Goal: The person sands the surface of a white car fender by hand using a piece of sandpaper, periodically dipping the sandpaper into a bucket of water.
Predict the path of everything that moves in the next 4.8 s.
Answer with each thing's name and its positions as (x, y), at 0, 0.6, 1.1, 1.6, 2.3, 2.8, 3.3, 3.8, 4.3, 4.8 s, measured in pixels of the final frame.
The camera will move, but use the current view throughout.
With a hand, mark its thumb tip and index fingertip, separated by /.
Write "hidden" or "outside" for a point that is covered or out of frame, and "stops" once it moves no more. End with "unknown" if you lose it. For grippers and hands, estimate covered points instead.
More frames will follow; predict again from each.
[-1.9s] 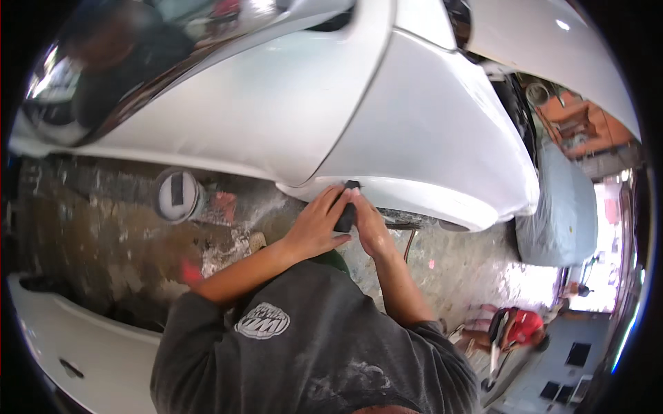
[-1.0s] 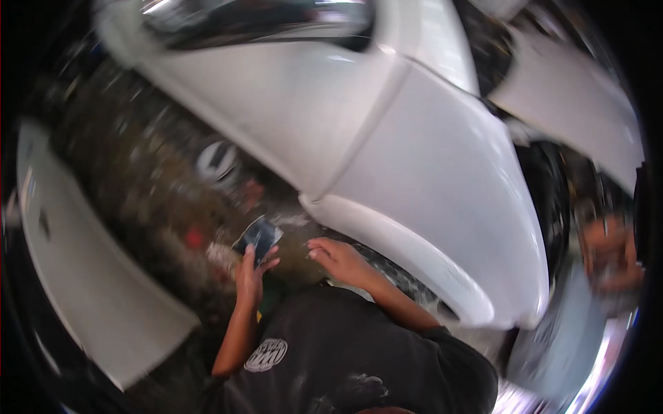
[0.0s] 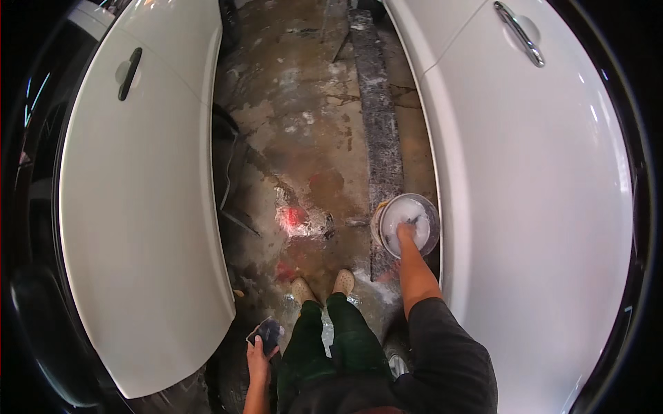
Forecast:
dark sandpaper with yellowish backing: (267, 334) (353, 278) (396, 361) (419, 400) outside outside outside outside outside outside
dark rectangular sanding block: (411, 223) (389, 263) (403, 380) outside outside outside outside hidden outside outside
left hand: (257, 335)/(261, 328) (336, 280)/(348, 274) (375, 361)/(392, 357) (403, 402)/(414, 388) outside (400, 373)/(403, 365) (392, 356)/(393, 347) stops
right hand: (404, 220)/(414, 229) (394, 276)/(402, 257) (387, 380)/(422, 367) (415, 411)/(441, 400) outside outside outside outside outside outside

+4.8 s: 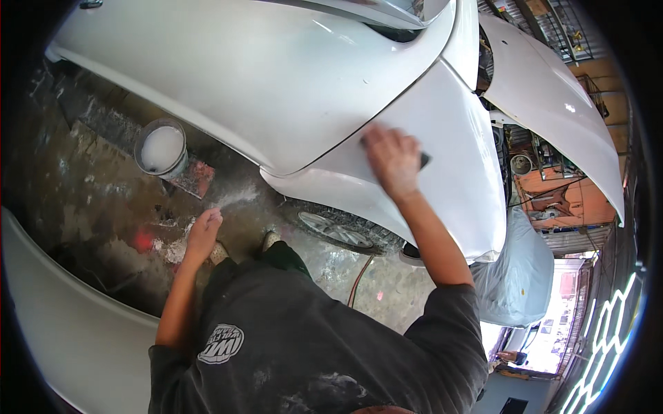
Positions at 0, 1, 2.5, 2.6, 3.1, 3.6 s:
dark sandpaper with yellowish backing: (384, 148) (353, 168) (381, 159) (406, 123) (436, 86) (417, 131)
dark rectangular sanding block: (415, 157) (377, 175) (410, 168) (439, 143) (446, 144) (453, 146)
right hand: (374, 151)/(371, 133) (345, 167)/(339, 152) (374, 158)/(373, 140) (395, 129)/(400, 108) (422, 102)/(434, 76) (411, 133)/(416, 108)

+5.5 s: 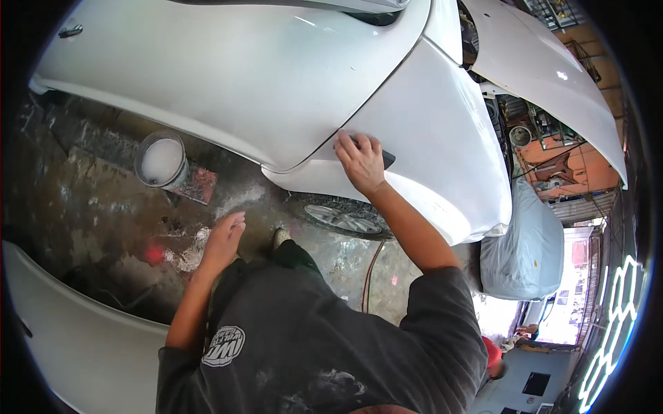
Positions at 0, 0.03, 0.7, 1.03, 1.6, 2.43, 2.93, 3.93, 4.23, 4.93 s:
dark sandpaper with yellowish backing: (356, 148) (355, 146) (359, 148) (330, 181) (360, 181) (336, 147) (326, 147) (344, 135) (346, 120) (392, 101)
dark rectangular sanding block: (381, 157) (380, 154) (387, 155) (342, 181) (377, 196) (355, 156) (340, 155) (360, 148) (359, 136) (401, 124)
left hand: (237, 225)/(238, 214) (238, 226)/(238, 215) (263, 227)/(263, 216) (326, 212)/(324, 193) (370, 180)/(347, 171) (338, 143)/(320, 148) (327, 139)/(312, 145) (360, 134)/(331, 134) (361, 119)/(330, 119) (400, 106)/(382, 89)
right hand: (353, 142)/(349, 129) (349, 146)/(343, 134) (355, 144)/(353, 129) (328, 194)/(335, 169) (404, 217)/(416, 182) (499, 166)/(510, 155) stops

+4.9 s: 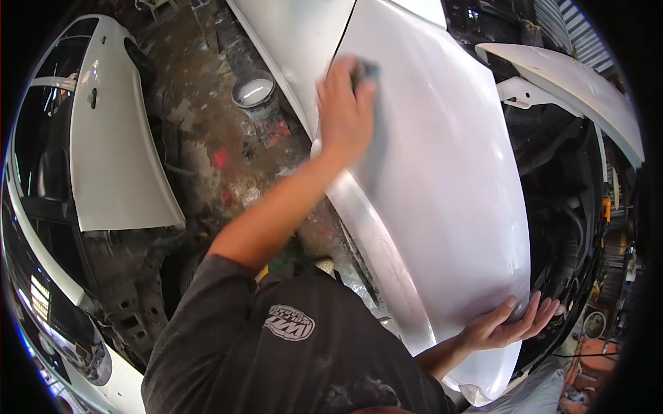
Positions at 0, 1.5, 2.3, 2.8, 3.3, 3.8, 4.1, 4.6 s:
dark sandpaper with yellowish backing: (365, 83) (438, 135) (416, 158) (343, 132) (357, 144) (295, 143) (217, 131) (190, 118)
dark rectangular sanding block: (374, 119) (433, 178) (417, 197) (357, 158) (370, 171) (295, 164) (210, 150) (189, 132)
left hand: (373, 92)/(354, 65) (421, 128)/(425, 91) (420, 148)/(403, 107) (347, 124)/(332, 117) (361, 140)/(347, 132) (287, 130)/(296, 133) (202, 126)/(209, 125) (153, 143)/(156, 141)
right hand: (520, 302)/(542, 292) (519, 299)/(539, 291) (519, 302)/(539, 294) (520, 300)/(540, 293) (523, 297)/(542, 292) (390, 228)/(406, 211) (228, 139)/(231, 137) (192, 114)/(202, 108)

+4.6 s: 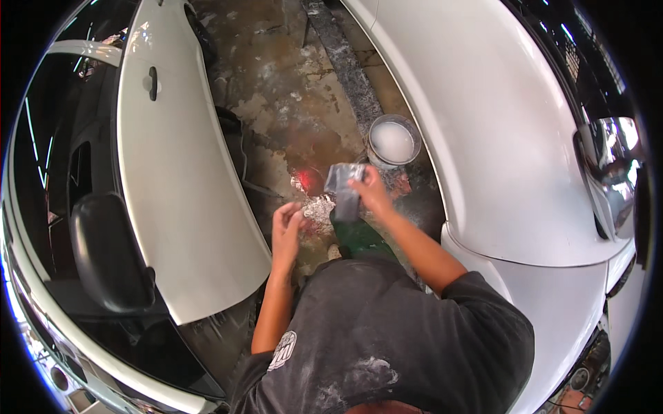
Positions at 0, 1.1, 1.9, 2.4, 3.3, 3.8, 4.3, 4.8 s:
dark sandpaper with yellowish backing: (345, 180) (398, 146) (424, 209) (395, 299) (506, 260) (529, 267) (545, 251) (497, 260)
dark rectangular sanding block: (347, 203) (396, 147) stops
left hand: (299, 214)/(296, 205) (304, 132)/(304, 134) (425, 193)/(427, 194) (474, 225)/(475, 226) (557, 99)/(550, 84) stops
right hand: (352, 179)/(360, 169) (400, 144)/(405, 147) (424, 218)/(425, 224) (395, 302)/(395, 300) (501, 237)/(506, 263) (517, 244)/(525, 270) (531, 226)/(545, 253) (488, 239)/(496, 262)

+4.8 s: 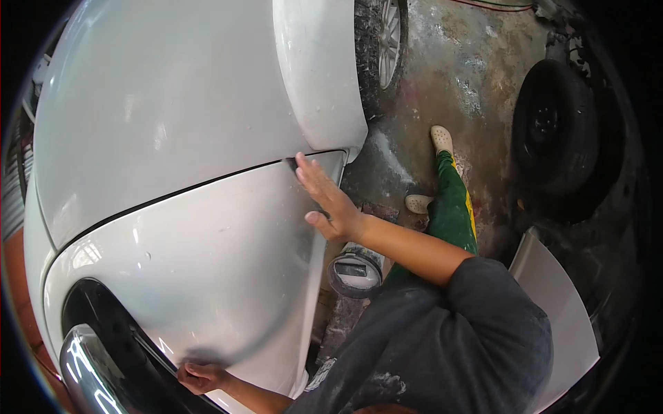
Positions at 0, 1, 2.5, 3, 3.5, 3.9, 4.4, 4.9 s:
dark sandpaper with yellowish backing: (297, 169) (317, 166) (298, 188) (271, 202) (201, 240) (302, 123) (171, 26) hidden
left hand: (185, 366)/(186, 363) (180, 364)/(183, 361) (179, 355)/(181, 356) (178, 357)/(180, 356) (182, 354)/(183, 353) (188, 331)/(185, 330) (203, 369)/(194, 368) (201, 362)/(192, 361)
right hand: (306, 217)/(300, 169) (321, 203)/(320, 166) (302, 174)/(316, 148) (275, 185)/(297, 154) (201, 238)/(167, 191) (302, 130)/(303, 91) (169, 53)/(156, 1) unknown

